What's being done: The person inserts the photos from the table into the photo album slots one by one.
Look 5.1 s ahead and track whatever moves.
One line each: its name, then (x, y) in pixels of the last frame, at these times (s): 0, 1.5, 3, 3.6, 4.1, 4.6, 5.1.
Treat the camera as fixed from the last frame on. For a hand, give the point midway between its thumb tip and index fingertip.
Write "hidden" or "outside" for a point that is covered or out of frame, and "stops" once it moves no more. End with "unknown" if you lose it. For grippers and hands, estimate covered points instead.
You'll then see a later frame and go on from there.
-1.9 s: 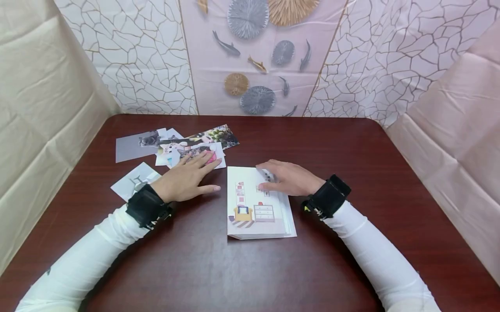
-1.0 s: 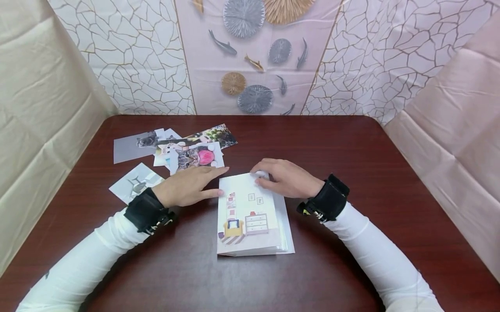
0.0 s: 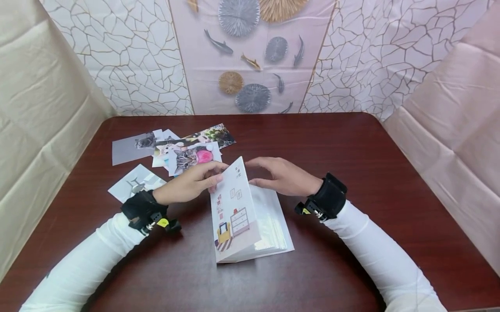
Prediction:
white photo album with illustrated cover: (247, 215) (224, 220) (234, 233) stops
left hand: (232, 176) (191, 170) (203, 194) (182, 155) (181, 154) (181, 155) (182, 148)
right hand: (254, 174) (262, 188) stops

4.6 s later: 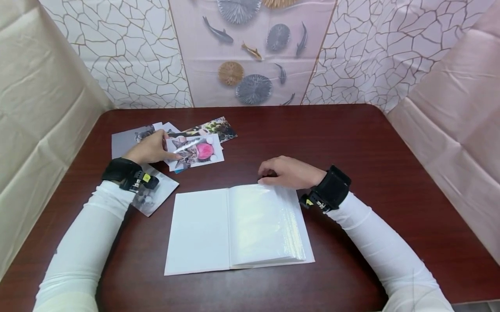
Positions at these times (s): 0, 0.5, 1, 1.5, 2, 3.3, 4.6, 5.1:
photo of tabby cat with pink heart: (196, 152) (194, 145) (196, 137) (209, 139) (225, 148) (233, 153) (233, 157) (236, 161)
left hand: (181, 149) (182, 142) (182, 132) (192, 134) (206, 140) (216, 148) (218, 147) (223, 146)
right hand: (264, 181) (264, 181) (262, 184) (259, 187) (258, 185) (267, 184) (263, 170) (263, 173)

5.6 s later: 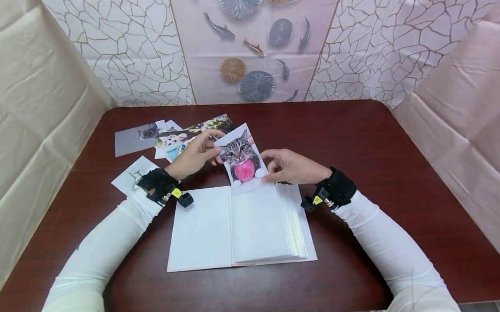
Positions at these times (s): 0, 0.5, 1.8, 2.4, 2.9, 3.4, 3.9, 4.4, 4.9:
photo of tabby cat with pink heart: (241, 160) (242, 161) (248, 175) (249, 180) (250, 184) (251, 188) (251, 195) (252, 201) (253, 206)
left hand: (228, 142) (232, 144) (239, 154) (242, 158) (244, 162) (244, 166) (244, 171) (245, 173) (245, 178)

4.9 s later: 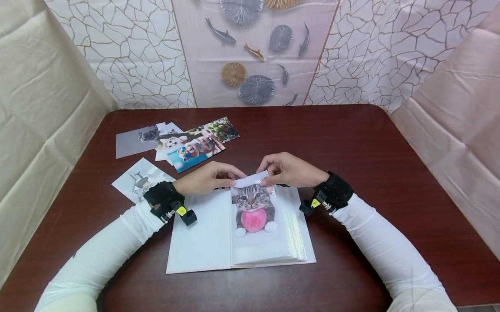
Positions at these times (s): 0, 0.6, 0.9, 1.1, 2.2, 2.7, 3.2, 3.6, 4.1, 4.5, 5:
photo of tabby cat with pink heart: (252, 208) (253, 214) (254, 216) (254, 218) (250, 217) (245, 216) (239, 217) hidden hidden hidden hidden
left hand: (245, 180) (246, 183) (247, 185) (247, 186) (250, 176) (245, 179) (237, 176) (225, 174) (208, 186) (205, 196) (202, 198)
right hand: (265, 180) (266, 182) (266, 183) (266, 184) (256, 173) (255, 167) (256, 194) stops

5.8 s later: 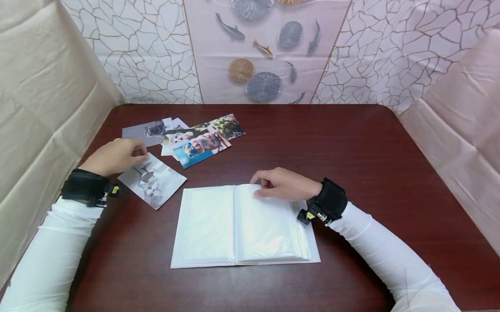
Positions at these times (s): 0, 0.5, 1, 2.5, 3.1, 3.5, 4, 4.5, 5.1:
pale gray photo of cat and stool: (152, 180) (152, 180) (152, 180) (180, 161) (202, 170) (208, 172) (220, 161) (229, 154) (227, 156)
left hand: (154, 158) (146, 165) (148, 169) (181, 136) (205, 140) (214, 142) (206, 142) (207, 190) (207, 196)
right hand: (259, 191) (259, 190) (258, 191) (254, 188) (236, 165) (231, 161) (244, 156) (248, 151) (247, 152)

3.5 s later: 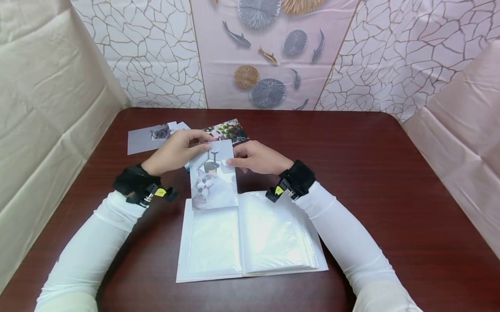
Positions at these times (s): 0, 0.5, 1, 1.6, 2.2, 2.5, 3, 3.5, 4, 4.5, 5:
pale gray photo of cat and stool: (213, 175) (224, 164) (233, 158) (230, 160) (227, 161) (223, 162) (218, 163) stops
left hand: (218, 146) (211, 146) (211, 193) (210, 200) (205, 199) (204, 197) (206, 191) (206, 189) (204, 190) (204, 186) (205, 185)
right hand: (235, 165) (247, 160) (252, 156) (251, 157) (251, 158) (248, 160) (243, 160) (240, 161) stops

